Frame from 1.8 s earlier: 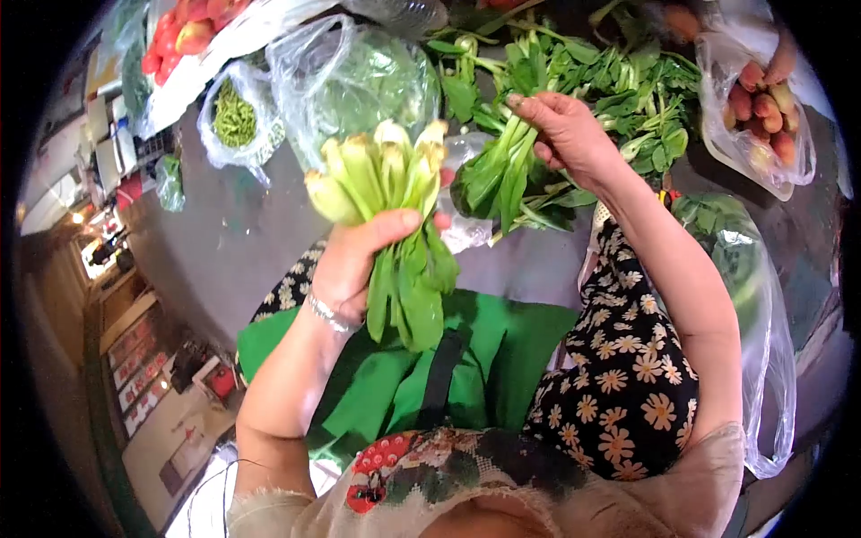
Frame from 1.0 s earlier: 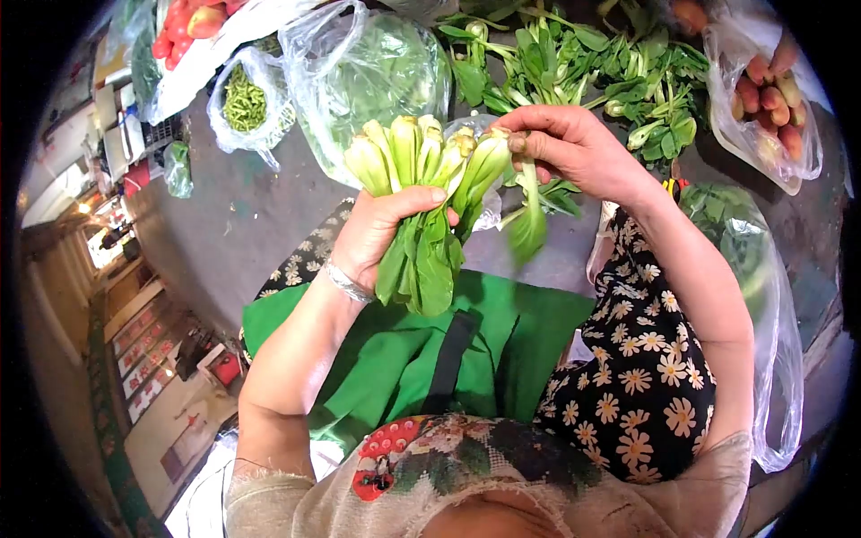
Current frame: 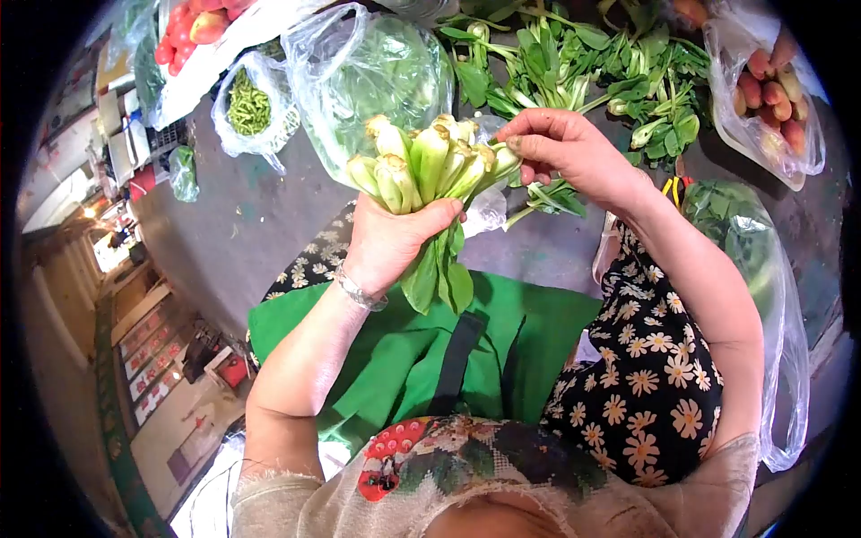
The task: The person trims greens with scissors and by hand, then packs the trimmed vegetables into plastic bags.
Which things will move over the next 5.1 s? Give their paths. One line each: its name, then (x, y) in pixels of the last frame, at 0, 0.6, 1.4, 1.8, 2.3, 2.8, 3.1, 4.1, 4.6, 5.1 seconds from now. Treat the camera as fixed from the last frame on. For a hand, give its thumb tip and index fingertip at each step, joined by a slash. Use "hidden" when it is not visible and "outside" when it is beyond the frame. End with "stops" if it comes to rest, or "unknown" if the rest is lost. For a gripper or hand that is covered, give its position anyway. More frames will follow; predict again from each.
bunch of bok choy: (426, 195) (431, 203) (429, 205) (429, 208) (421, 210) (423, 212) (426, 215) (432, 212) (432, 214) (419, 217)
left hand: (457, 205)/(449, 174) (466, 229)/(459, 176) (463, 223)/(461, 178) (460, 226)/(460, 180) (450, 230)/(453, 187) (454, 231)/(454, 192) (456, 233)/(459, 193) (465, 234)/(465, 196) (460, 243)/(461, 202) (449, 251)/(453, 202)
right hand: (515, 148)/(499, 150) (515, 149)/(497, 150) (570, 112)/(583, 106) (581, 114)/(580, 110) (571, 129)/(562, 80) (594, 123)/(590, 114) (604, 99)/(603, 113) (598, 131)/(591, 112) (630, 86)/(616, 94) (682, 213)/(687, 204)

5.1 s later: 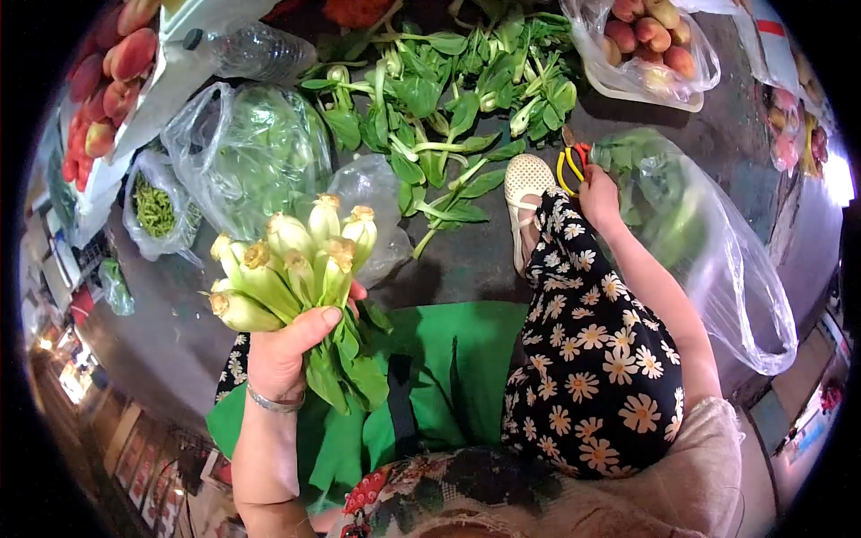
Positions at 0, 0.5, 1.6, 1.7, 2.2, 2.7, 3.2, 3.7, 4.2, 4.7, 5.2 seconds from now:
bunch of bok choy: (303, 292) (306, 290) (293, 242) (296, 245) (311, 250) (318, 258) (338, 268) (329, 253) (329, 251) (330, 243) (350, 255)
red and yellow scissors: (573, 156) (570, 158) (503, 200) (490, 205) (486, 216) (492, 205) (485, 218) (494, 202) (473, 215) (474, 222) (493, 164)
left hand: (337, 316)/(332, 265) (340, 301)/(337, 250) (304, 243)/(318, 217) (309, 245)/(324, 218) (328, 251)/(337, 225) (342, 263)/(349, 230) (368, 280)/(349, 219) (352, 254)/(345, 224) (367, 262)/(340, 213) (359, 253)/(333, 212) (379, 269)/(356, 220)
right hand: (584, 181)/(587, 170) (576, 176)/(589, 161) (503, 258)/(489, 168) (493, 269)/(481, 175) (488, 285)/(493, 207) (486, 258)/(491, 194) (489, 280)/(485, 211) (488, 263)/(486, 196) (479, 271)/(481, 194) (475, 269)/(490, 223) (473, 231)/(472, 186)

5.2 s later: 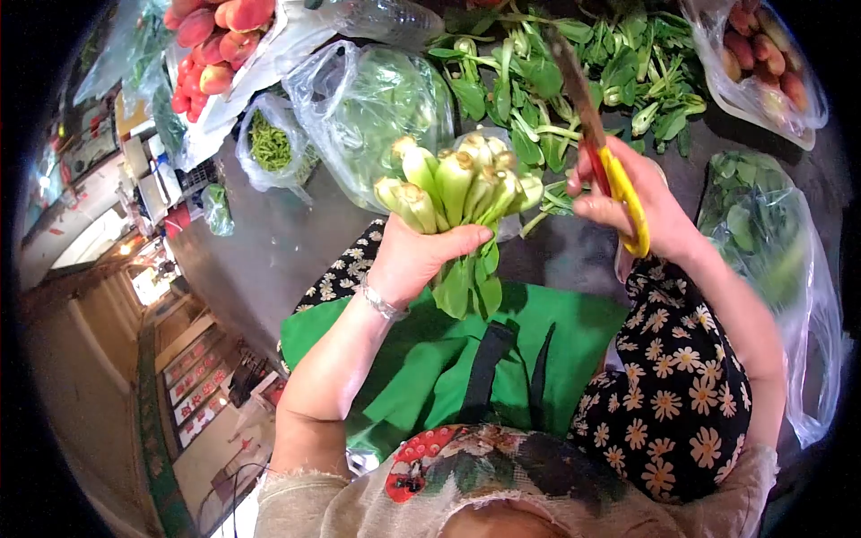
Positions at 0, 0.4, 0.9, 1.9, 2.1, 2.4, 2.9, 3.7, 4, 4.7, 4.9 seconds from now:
bunch of bok choy: (457, 211) (481, 223) (453, 206) (450, 206) (445, 203) (449, 203) (450, 206) (444, 201) (445, 199) (455, 208) (458, 208)
red and yellow scissors: (599, 148) (561, 118) (581, 165) (584, 189) (590, 176) (564, 192) (567, 197) (565, 194) (580, 163) (550, 212) (554, 215)
left hand: (481, 230)/(469, 182) (508, 253)/(495, 198) (483, 228)/(467, 177) (475, 228)/(462, 180) (472, 223)/(460, 176) (477, 224)/(466, 176) (478, 225)/(467, 181) (475, 214)/(463, 171) (476, 213)/(464, 172) (484, 230)/(477, 196) (480, 229)/(471, 194)
right hand: (576, 212)/(582, 171) (541, 183)/(548, 161) (571, 216)/(584, 153) (577, 231)/(602, 197) (580, 241)/(591, 179) (565, 255)/(575, 172) (566, 247)/(586, 201) (567, 241)/(585, 183) (571, 222)/(581, 195) (554, 272)/(563, 196) (559, 268)/(573, 208)

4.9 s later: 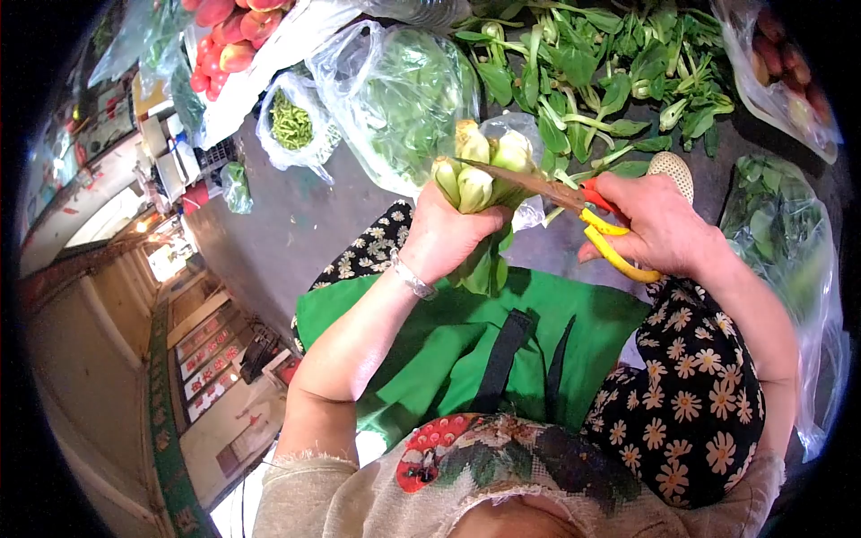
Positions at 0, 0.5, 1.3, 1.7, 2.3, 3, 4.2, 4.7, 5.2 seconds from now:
bunch of bok choy: (482, 191) (489, 189) (487, 186) (495, 192) (497, 197) (468, 186) (838, 317) (781, 445) (796, 331)
red and yellow scissors: (581, 204) (594, 183) (603, 184) (586, 203) (581, 209) (659, 136) (673, 147) stops
clear plastic bag of trimmed greens: (780, 238) (780, 238) (780, 238) (780, 238) (780, 238) (780, 238) (780, 238) (780, 238) (745, 261)
left hand: (504, 214)/(496, 177) (502, 215)/(491, 191) (486, 211)/(478, 183) (479, 216)/(474, 182) (494, 218)/(487, 185) (486, 189)/(489, 149) (558, 179)/(576, 122) unknown
right hand: (584, 260)/(601, 198) (593, 251)/(608, 160) (593, 244)/(613, 188) (590, 265)/(601, 185) (584, 266)/(594, 194) (671, 157)/(679, 132) unknown

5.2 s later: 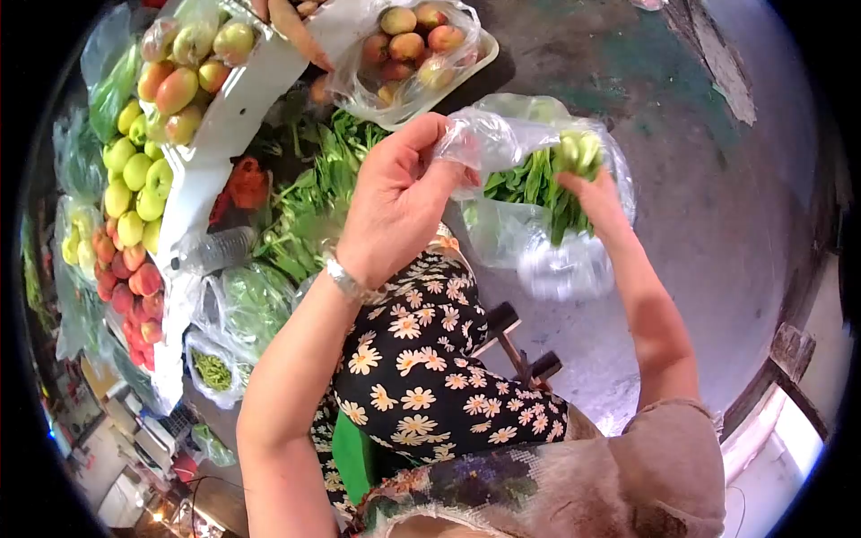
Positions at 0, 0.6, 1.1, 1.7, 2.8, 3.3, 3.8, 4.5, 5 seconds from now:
clear plastic bag of trimmed greens: (538, 195) (543, 195) (511, 150) stops
small bok choy: hidden hidden hidden hidden (276, 218) (292, 210) (257, 234) (210, 318) (218, 325)
left hand: (469, 157)/(478, 149) (436, 178)/(446, 134) (370, 243)/(365, 197) (289, 384)/(277, 359) (260, 380)/(258, 351) (262, 380)/(261, 350) (266, 364)/(255, 338) (234, 316)/(236, 312) (233, 316)/(238, 317)
right hand: (560, 175)/(571, 162) (577, 180)/(582, 178) (527, 174)/(531, 151) (367, 302)/(349, 268) (289, 228)/(278, 229) (309, 224)/(302, 209) (278, 251)/(279, 246) (248, 319)/(248, 317) (246, 307)/(248, 309)

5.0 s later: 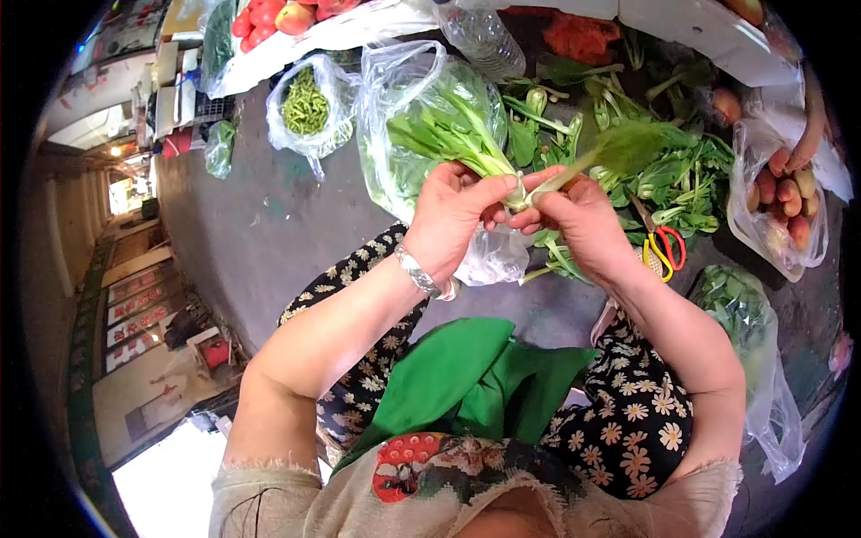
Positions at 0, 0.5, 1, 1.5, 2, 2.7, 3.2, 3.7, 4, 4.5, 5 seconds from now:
small bok choy: (461, 148) (484, 144) (499, 144) (543, 135) (537, 193) (484, 228) (480, 213) (486, 193) (487, 186) stops
leafy bok choy: (601, 108) (601, 108) (601, 108) (601, 108) (601, 108) (601, 108) (605, 114) (517, 137) (504, 142) (503, 141) (520, 143)
left hand: (512, 180)/(502, 177) (520, 198)/(517, 185) (502, 187)/(507, 178) (538, 212)/(532, 210) (524, 222)/(544, 177) (505, 241)/(508, 220) (515, 227)/(511, 203) (531, 188)/(529, 171) (531, 186)/(529, 168) (531, 189)/(527, 153) (533, 190)/(522, 173)
right hand: (534, 192)/(523, 187) (538, 191)/(521, 184) (525, 203)/(529, 194) (548, 172)/(553, 173) (545, 208)/(542, 191) (620, 158)/(617, 149) (620, 152)/(626, 105) (553, 205)/(567, 120) (563, 173)/(551, 182) (564, 180)/(548, 189) (548, 196)/(550, 191)

